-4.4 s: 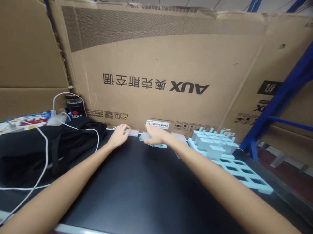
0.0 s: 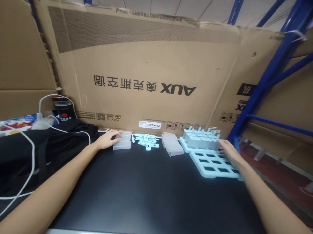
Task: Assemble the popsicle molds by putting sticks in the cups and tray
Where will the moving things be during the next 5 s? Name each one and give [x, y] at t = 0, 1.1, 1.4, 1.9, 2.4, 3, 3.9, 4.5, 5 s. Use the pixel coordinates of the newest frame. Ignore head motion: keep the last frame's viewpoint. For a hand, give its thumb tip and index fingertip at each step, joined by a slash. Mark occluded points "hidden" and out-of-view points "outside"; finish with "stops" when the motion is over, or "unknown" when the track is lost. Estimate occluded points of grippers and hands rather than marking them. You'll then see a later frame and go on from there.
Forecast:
translucent popsicle cup: [215, 145] [202, 126] [159, 130] [152, 127] [126, 129] [122, 131] [126, 132] stops
translucent popsicle cup: hidden hidden hidden hidden hidden hidden [206, 145] [211, 140] [169, 127]
light blue popsicle stick: [215, 138] [199, 119] [152, 131] hidden hidden hidden hidden hidden hidden
light blue popsicle stick: hidden hidden hidden hidden hidden hidden [207, 138] [214, 134] [164, 124]
left hand: [121, 140]/[121, 138] [120, 139]/[121, 138] [120, 139]/[120, 139] [120, 138]/[121, 138] [116, 131]/[116, 131] [116, 132]/[115, 131] [118, 133]/[120, 130] stops
right hand: [218, 141]/[217, 142] [193, 125]/[201, 122] [154, 133]/[160, 127] [148, 131]/[153, 124] [125, 132]/[127, 126] [125, 130]/[126, 127] [201, 146]/[208, 146] [204, 140]/[213, 141] [166, 131]/[172, 124]

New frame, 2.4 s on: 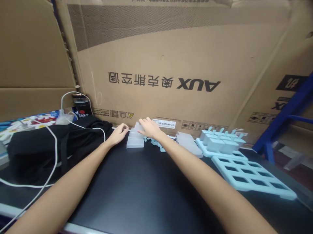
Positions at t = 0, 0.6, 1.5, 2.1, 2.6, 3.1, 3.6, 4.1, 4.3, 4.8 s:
translucent popsicle cup: hidden hidden [229, 149] [237, 144] [186, 127] [170, 128] [137, 133] [134, 136] stops
light blue popsicle stick: hidden hidden [233, 142] [242, 137] [181, 123] [166, 130] hidden hidden hidden hidden
right hand: [138, 130]/[140, 124] [138, 129]/[140, 125] [224, 150]/[233, 150] [228, 144]/[239, 146] [183, 131]/[189, 124] [167, 132]/[173, 124] [138, 136]/[139, 129] [136, 140]/[137, 135] [154, 144]/[152, 141] [210, 146]/[221, 148]

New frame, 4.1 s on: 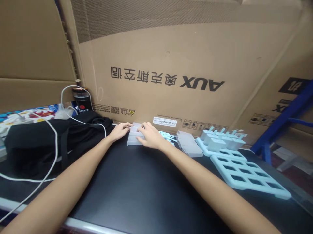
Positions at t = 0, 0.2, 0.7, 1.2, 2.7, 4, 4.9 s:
translucent popsicle cup: [215, 146] [215, 146] [217, 146] [218, 143] [137, 136] stops
right hand: [138, 138]/[139, 133] [156, 143]/[155, 139] [211, 146]/[222, 148] [210, 143]/[221, 147] [137, 139]/[139, 133] [137, 143]/[140, 138] unknown

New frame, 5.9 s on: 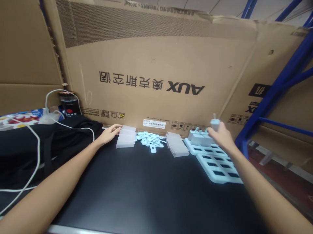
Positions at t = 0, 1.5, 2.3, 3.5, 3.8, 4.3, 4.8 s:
translucent popsicle cup: [215, 128] [127, 127] stops
translucent popsicle cup: hidden [205, 141] [205, 141] [206, 130] [171, 127] [161, 126] [140, 128]
light blue popsicle stick: hidden [206, 134] [206, 134] [206, 122] [167, 125] hidden hidden
right hand: [202, 127]/[207, 124] [128, 128]/[129, 124] [202, 131]/[205, 127] [200, 130]/[207, 127] [165, 129]/[172, 125] [157, 130]/[162, 122] [139, 133]/[140, 125]

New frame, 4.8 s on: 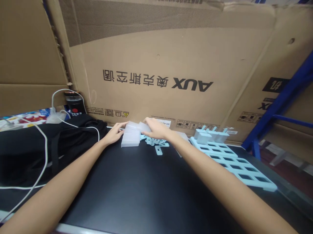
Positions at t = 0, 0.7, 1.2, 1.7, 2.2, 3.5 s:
translucent popsicle cup: [144, 127] [133, 129] stops
translucent popsicle cup: [204, 139] [204, 139] [204, 139] [204, 139] [205, 138] [169, 124]
left hand: [125, 130]/[128, 122] [124, 130]/[128, 121] [122, 128]/[124, 120] [120, 125]/[122, 120] [121, 123]/[123, 120] [159, 159]/[161, 157]
right hand: [144, 132]/[145, 124] [150, 137]/[153, 135] [193, 133]/[193, 130] [197, 139]/[205, 144] [197, 137]/[208, 140] [168, 128]/[168, 118]

